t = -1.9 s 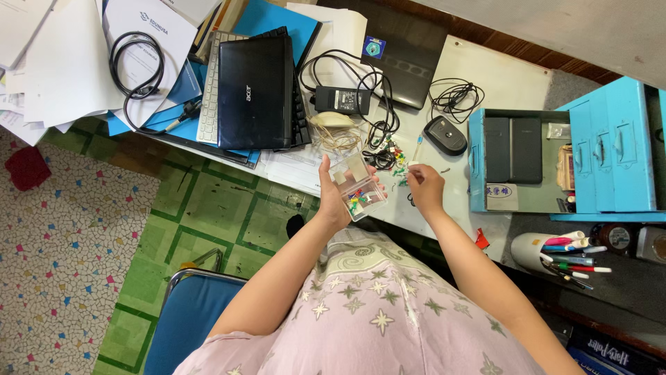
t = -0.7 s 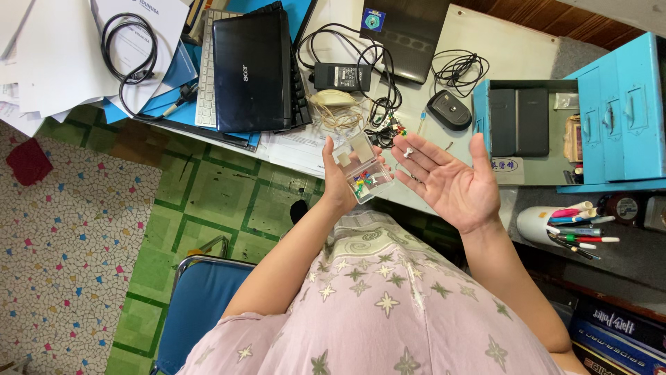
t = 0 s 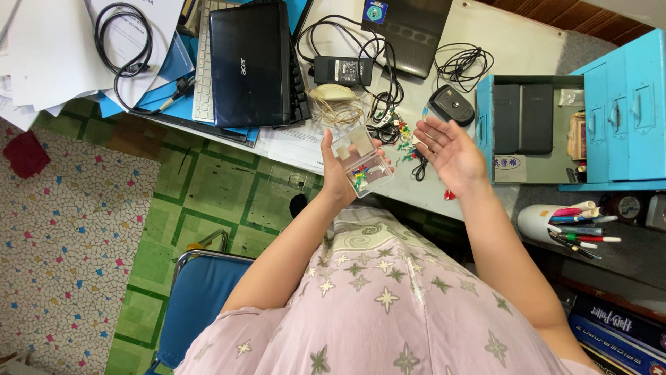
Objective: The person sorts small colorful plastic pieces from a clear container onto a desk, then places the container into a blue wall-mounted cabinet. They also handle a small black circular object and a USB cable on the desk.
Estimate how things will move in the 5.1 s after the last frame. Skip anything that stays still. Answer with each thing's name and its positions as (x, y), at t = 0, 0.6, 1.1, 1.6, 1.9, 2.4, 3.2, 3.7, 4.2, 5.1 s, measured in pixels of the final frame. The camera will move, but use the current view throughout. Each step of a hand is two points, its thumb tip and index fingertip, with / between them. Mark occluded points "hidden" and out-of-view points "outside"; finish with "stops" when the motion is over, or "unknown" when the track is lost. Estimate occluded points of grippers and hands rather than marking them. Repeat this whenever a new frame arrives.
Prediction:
green push pin: hidden hidden (409, 147) (422, 140) (430, 147) (418, 162) hidden hidden hidden hidden
right hand: (455, 122)/(429, 121) (407, 167)/(403, 160) (409, 148)/(408, 148) (436, 141)/(421, 137) (442, 140)/(431, 137) (470, 126)/(403, 129) (454, 122)/(408, 120) (404, 151)/(404, 143) (400, 156)/(400, 151) (450, 125)/(423, 119)

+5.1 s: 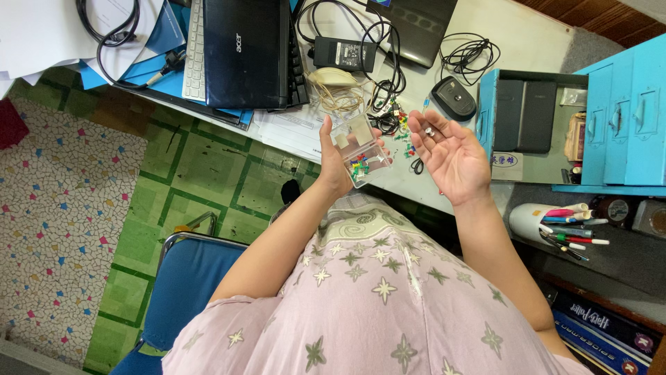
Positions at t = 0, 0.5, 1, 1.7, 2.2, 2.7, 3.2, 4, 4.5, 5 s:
white push pin: (429, 131) (407, 146) hidden hidden hidden hidden hidden hidden hidden hidden
green push pin: hidden hidden hidden hidden (402, 138) (425, 120) (394, 148) hidden hidden hidden
right hand: (456, 122)/(428, 114) (475, 120)/(398, 124) (443, 129)/(387, 134) (404, 147)/(400, 139) (403, 144)/(405, 139) (434, 116)/(428, 116) (397, 155)/(395, 144) (413, 121)/(412, 113) (399, 149)/(401, 130) (402, 150)/(402, 139)

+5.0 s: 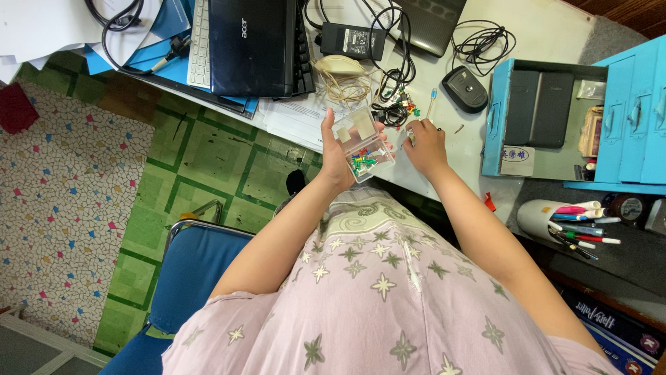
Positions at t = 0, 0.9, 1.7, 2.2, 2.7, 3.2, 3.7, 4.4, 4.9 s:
left hand: (325, 110)/(379, 126) (334, 106)/(387, 122) (335, 105)/(389, 121) (320, 111)/(375, 124) (326, 112)/(379, 127) (339, 106)/(393, 125) (337, 106)/(391, 121) (328, 109)/(382, 125) (324, 110)/(378, 125)
right hand: (408, 141)/(409, 130) (417, 139)/(433, 114) (431, 104)/(436, 94) (403, 134)/(405, 129) (407, 122)/(409, 117) (416, 121)/(425, 111) (389, 157)/(401, 143) (408, 138)/(412, 134) (412, 140)/(414, 134)

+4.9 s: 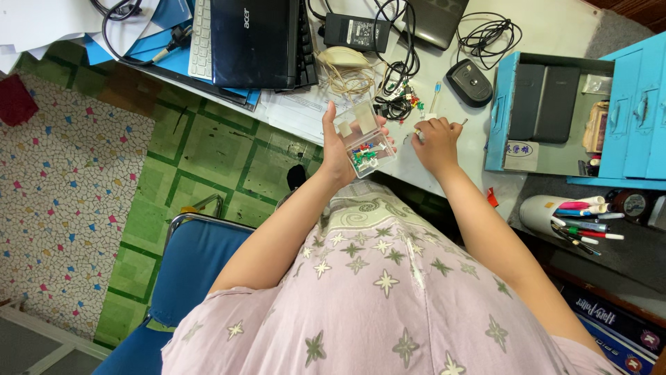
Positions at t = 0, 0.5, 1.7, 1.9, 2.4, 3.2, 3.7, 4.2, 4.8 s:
green push pin: hidden hidden hidden hidden hidden hidden hidden (423, 138) (433, 126)
right hand: (414, 136)/(416, 130) (409, 127)/(415, 118) (419, 136)/(422, 125) (419, 142)/(421, 133) (417, 142)/(418, 134) (421, 137)/(420, 134) (426, 136)/(423, 132) (419, 142)/(421, 133) (434, 127)/(435, 123)

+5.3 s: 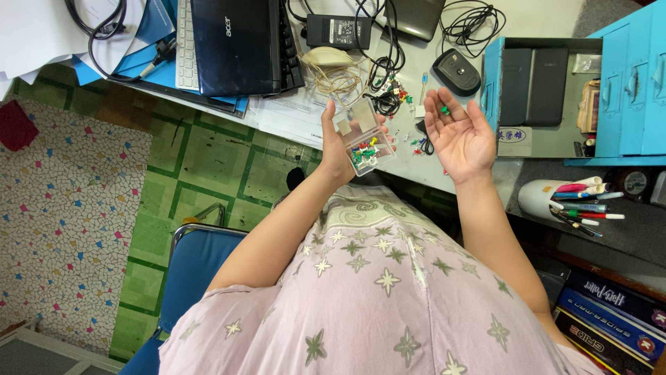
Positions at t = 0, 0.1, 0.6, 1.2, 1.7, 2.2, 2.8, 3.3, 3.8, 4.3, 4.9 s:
green push pin: (444, 109) (439, 115) (433, 121) (403, 134) hidden hidden hidden hidden hidden hidden hidden
white push pin: hidden hidden hidden hidden hidden hidden (402, 136) (422, 114) (430, 101) (424, 107) hidden
left hand: (326, 101)/(379, 116) (326, 100)/(380, 115) (329, 96)/(384, 111) (333, 94)/(378, 99) (328, 91)/(385, 106) (318, 93)/(376, 107) (315, 97)/(372, 108) (318, 97)/(373, 111) (320, 97)/(377, 111) (323, 98)/(379, 111) (325, 98)/(370, 100)
right hand: (474, 102)/(444, 93) (487, 101)/(441, 90) (504, 100)/(429, 92) (484, 105)/(390, 111) (450, 91)/(430, 84) (402, 135)/(400, 123) (406, 143)/(400, 136) (429, 106)/(421, 98) (499, 80)/(429, 73) (503, 81)/(422, 76) (457, 102)/(367, 111)

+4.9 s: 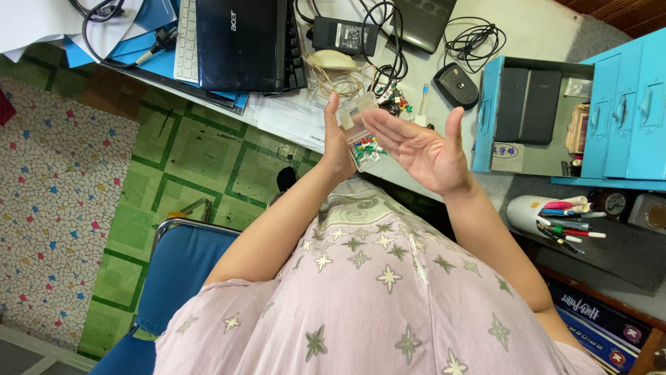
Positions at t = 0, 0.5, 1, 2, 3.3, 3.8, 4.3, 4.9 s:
clear plastic hinged container: (364, 131) (363, 131) (356, 135) (349, 140) (358, 139) stops
red push pin: hidden hidden hidden (395, 127) (473, 101) (394, 140) (369, 146) hidden
left hand: (330, 98)/(375, 103) (325, 93)/(381, 112) (318, 99)/(373, 115) (310, 107)/(365, 121) (321, 104)/(376, 119) stops
right hand: (465, 110)/(374, 113) (465, 85)/(421, 80) (406, 119)/(409, 113) (396, 127)/(400, 128) (481, 112)/(483, 96) (405, 145)/(401, 132) (383, 153)/(377, 142) (421, 138)/(418, 127)

